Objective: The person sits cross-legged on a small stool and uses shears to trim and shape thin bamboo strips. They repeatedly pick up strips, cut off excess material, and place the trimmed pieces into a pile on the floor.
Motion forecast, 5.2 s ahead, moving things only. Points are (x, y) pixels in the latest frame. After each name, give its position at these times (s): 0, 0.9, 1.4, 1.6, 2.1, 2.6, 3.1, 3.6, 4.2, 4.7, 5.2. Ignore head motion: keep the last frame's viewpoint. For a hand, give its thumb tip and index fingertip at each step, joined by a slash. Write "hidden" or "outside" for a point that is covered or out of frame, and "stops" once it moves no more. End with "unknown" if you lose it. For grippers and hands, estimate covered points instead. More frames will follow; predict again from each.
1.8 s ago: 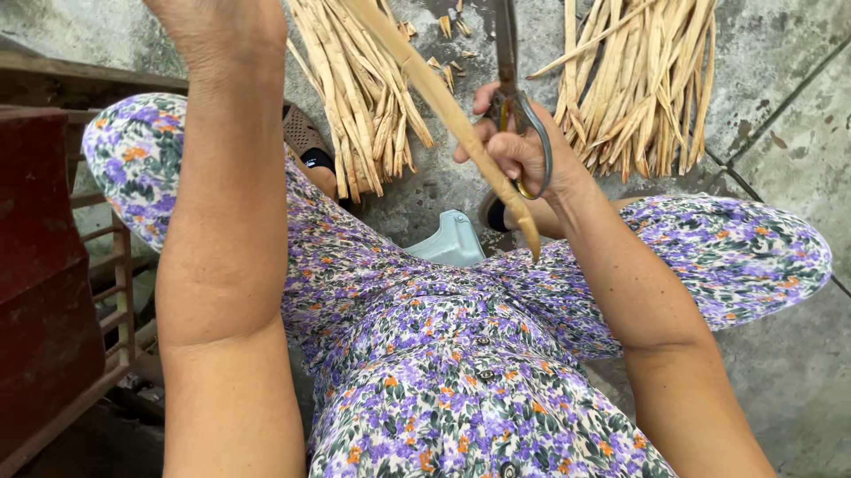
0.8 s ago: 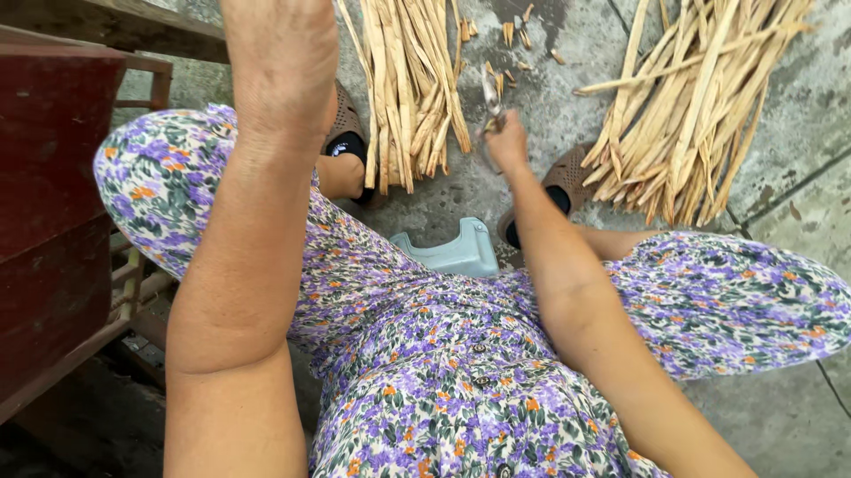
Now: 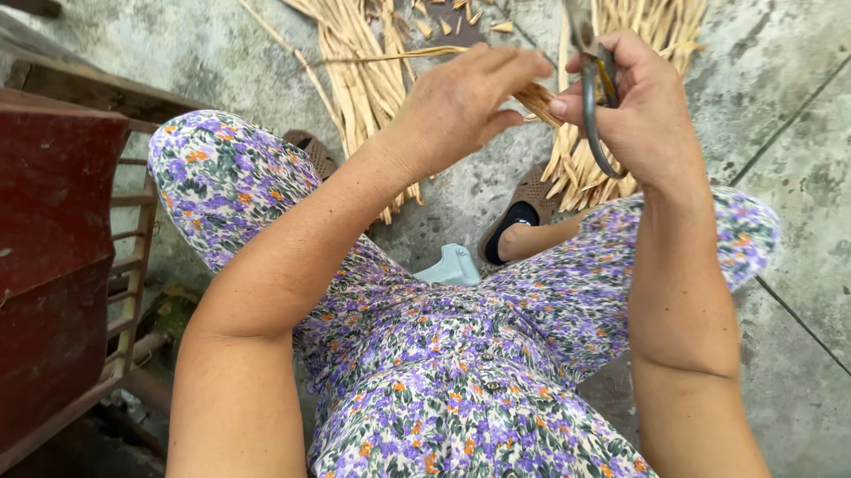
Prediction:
metal shears: (593, 69) (627, 41) (541, 80) (538, 81) (533, 78) (542, 72) (580, 55) (492, 159) (557, 62) (481, 119) (569, 95)
dried tan strip: (521, 88) (528, 85) (509, 85) (509, 85) (506, 90) (506, 86) (529, 71) (414, 79) (471, 74) (428, 65) (564, 74)
left hand: (521, 116)/(544, 65) (537, 80)/(536, 69) (508, 41)/(509, 27) (506, 42)/(509, 31) (502, 37)/(505, 30) (510, 33)/(508, 23) (521, 76)/(508, 69) outside (480, 92)/(477, 101) outside outside
right hand: (558, 105)/(583, 69) (557, 68)/(609, 1) (500, 133)/(537, 62) (496, 130)/(534, 60) (493, 129)/(522, 71) (513, 103)/(516, 97) (527, 97)/(537, 72) (464, 174)/(472, 138) (528, 104)/(537, 62) (451, 142)/(464, 93) (560, 99)/(565, 88)

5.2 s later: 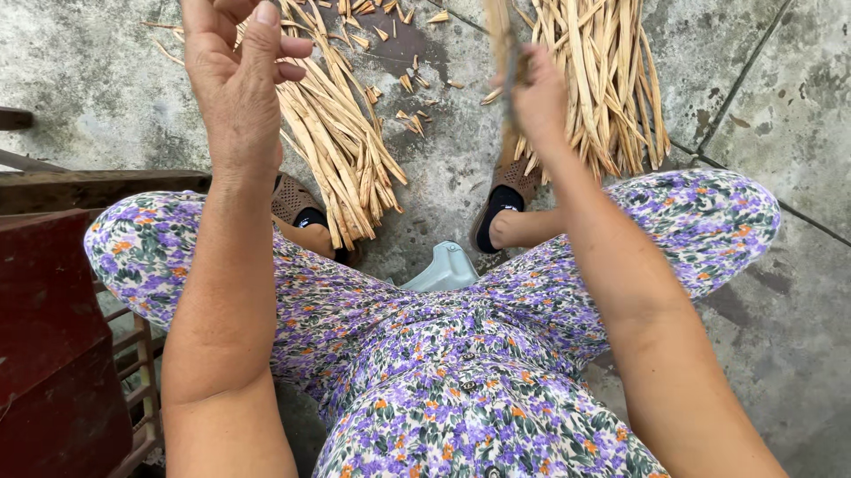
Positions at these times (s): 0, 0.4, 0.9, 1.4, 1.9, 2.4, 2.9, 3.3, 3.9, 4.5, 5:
metal shears: (513, 73) (588, 53) (393, 160) (388, 163) (411, 167) (408, 165) (409, 160) (434, 53) (538, 43) (488, 40) (452, 85)
dried tan strip: (503, 53) (575, 30) hidden hidden hidden hidden hidden hidden hidden hidden hidden
dried tan strip: hidden hidden hidden hidden hidden (375, 105) (366, 108) outside (416, 61) (421, 124) (391, 128)
left hand: (266, 7)/outside (240, 11)/outside (230, 45)/(233, 27) (251, 48)/(257, 34) (271, 47)/(267, 23) (295, 84)/(296, 59) (325, 81)/(328, 59) (390, 96)/(396, 55) (419, 91)/(421, 66) (432, 118)/(427, 97) (369, 75)/(373, 52)
right hand: (505, 80)/(507, 67) (580, 62)/(594, 47) (394, 180)/(405, 159) (389, 186)/(400, 164) (395, 173)/(417, 155) (399, 184)/(420, 165) (394, 171)/(414, 151) (427, 102)/(450, 67) (506, 60)/(513, 17) (434, 99)/(476, 34) (424, 170)/(441, 75)

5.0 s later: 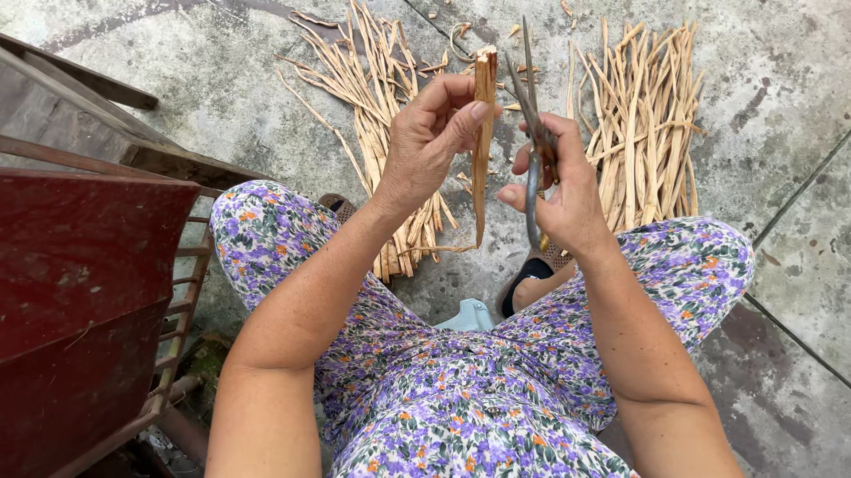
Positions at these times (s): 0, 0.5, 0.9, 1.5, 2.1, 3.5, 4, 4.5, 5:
metal shears: (537, 133) (516, 141) (512, 136) (509, 133) (515, 128) (473, 227) (572, 121) (573, 115) (462, 191)
dried tan strip: (481, 153) (487, 165) (491, 167) (486, 169) (491, 171) (416, 148) (460, 99) (460, 105) (433, 138)
left hand: (478, 108)/(484, 93) (488, 117)/(496, 113) (487, 114)/(495, 113) (483, 111)/(489, 111) (496, 126)/(499, 124) (386, 57)/(396, 38) (447, 123)/(452, 115) (450, 127)/(453, 124) (405, 63)/(427, 59)
right hand: (497, 195)/(529, 124) (480, 200)/(520, 124) (483, 191)/(521, 124) (486, 185)/(520, 124) (485, 177)/(520, 115) (464, 251)/(458, 212) (538, 154)/(563, 112) (539, 143)/(559, 120) (442, 214)/(446, 190)

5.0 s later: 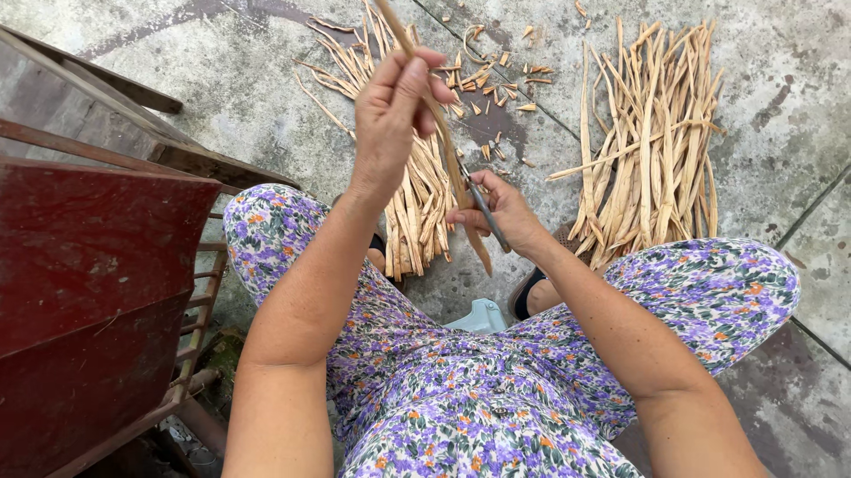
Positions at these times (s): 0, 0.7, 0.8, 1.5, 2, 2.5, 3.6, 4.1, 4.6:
metal shears: (475, 193) (688, 168) (671, 163) (480, 199) (477, 182) (534, 99) (556, 103) (543, 111) (517, 123)
dried tan strip: (445, 139) (675, 152) (655, 153) hidden hidden hidden hidden hidden hidden
dried tan strip: hidden hidden hidden hidden (444, 132) (484, 121) (468, 136) (461, 120) (480, 163)
left hand: (417, 65)/(439, 61) (392, 57)/(391, 63) (382, 75)/(380, 86) (366, 69)/(355, 42) (406, 87)/(400, 55) (496, 145)/(506, 116) (471, 152)/(472, 135) (467, 117)/(470, 101) (472, 113)/(478, 89)
right hand: (454, 216)/(458, 191) (672, 174)/(688, 165) (653, 174)/(671, 163) (473, 210)/(482, 199) (474, 196)/(485, 181) (523, 135)/(535, 117) (523, 148)/(553, 91) (510, 160)/(541, 93) (488, 182)/(518, 109)

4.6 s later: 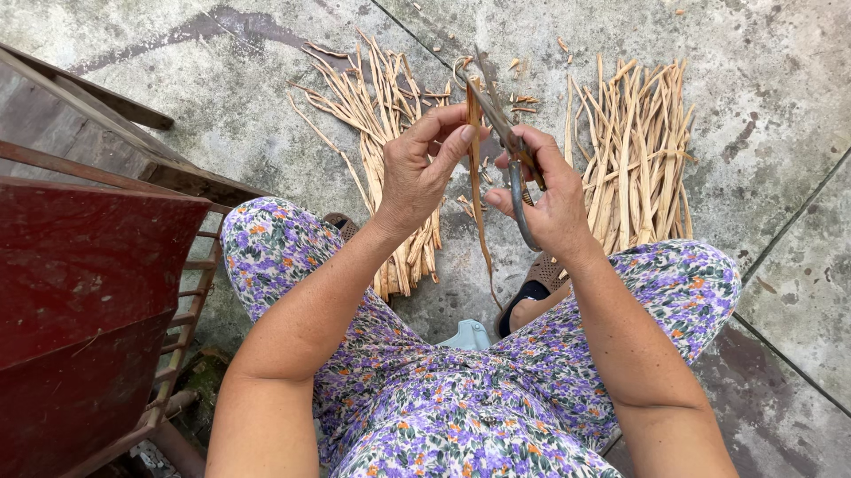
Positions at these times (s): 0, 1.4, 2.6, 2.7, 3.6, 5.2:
metal shears: (511, 143) (510, 154) (526, 204) (554, 166) (600, 100) (471, 218)
dried tan strip: (476, 179) (473, 207) (411, 137) (427, 145) (449, 156) hidden
left hand: (470, 133)/(476, 111) (514, 199)/(521, 181) (415, 122)/(427, 113) (428, 144)/(441, 140) (433, 192)/(439, 196) (384, 107)/(389, 114)
right hand: (483, 197)/(512, 131) (501, 167)/(488, 160) (502, 223)/(504, 178) (528, 189)/(537, 150) (567, 117)/(578, 111) (458, 226)/(474, 210)

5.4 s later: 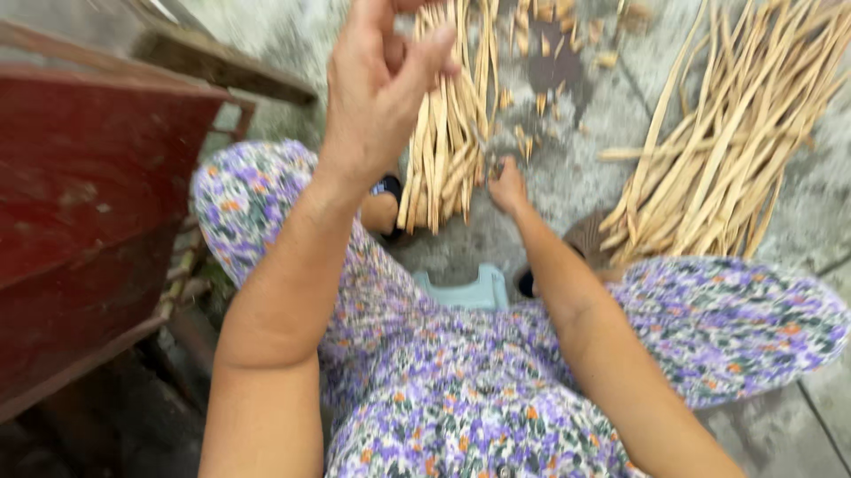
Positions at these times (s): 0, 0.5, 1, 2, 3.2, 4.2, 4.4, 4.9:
metal shears: (492, 165) (476, 163) (531, 112) (723, 142) (689, 153) (602, 113) (615, 144) (578, 139)
dried tan strip: hidden (483, 89) (511, 97) (605, 154) (554, 203) (524, 130) (549, 174) (556, 170)
left hand: (439, 36)/outside (468, 52)/outside (517, 100)/(538, 60) (592, 185)/(603, 155) (571, 177)/(582, 154) (518, 121)/(509, 115) (529, 100)/(525, 97) (560, 106)/(555, 97)
right hand: (476, 176)/(499, 159) (472, 175)/(487, 156) (509, 129)/(532, 119) (617, 179)/(684, 138) (596, 179)/(659, 123) (543, 159)/(612, 92) (555, 178)/(625, 105) (524, 180)/(587, 107)

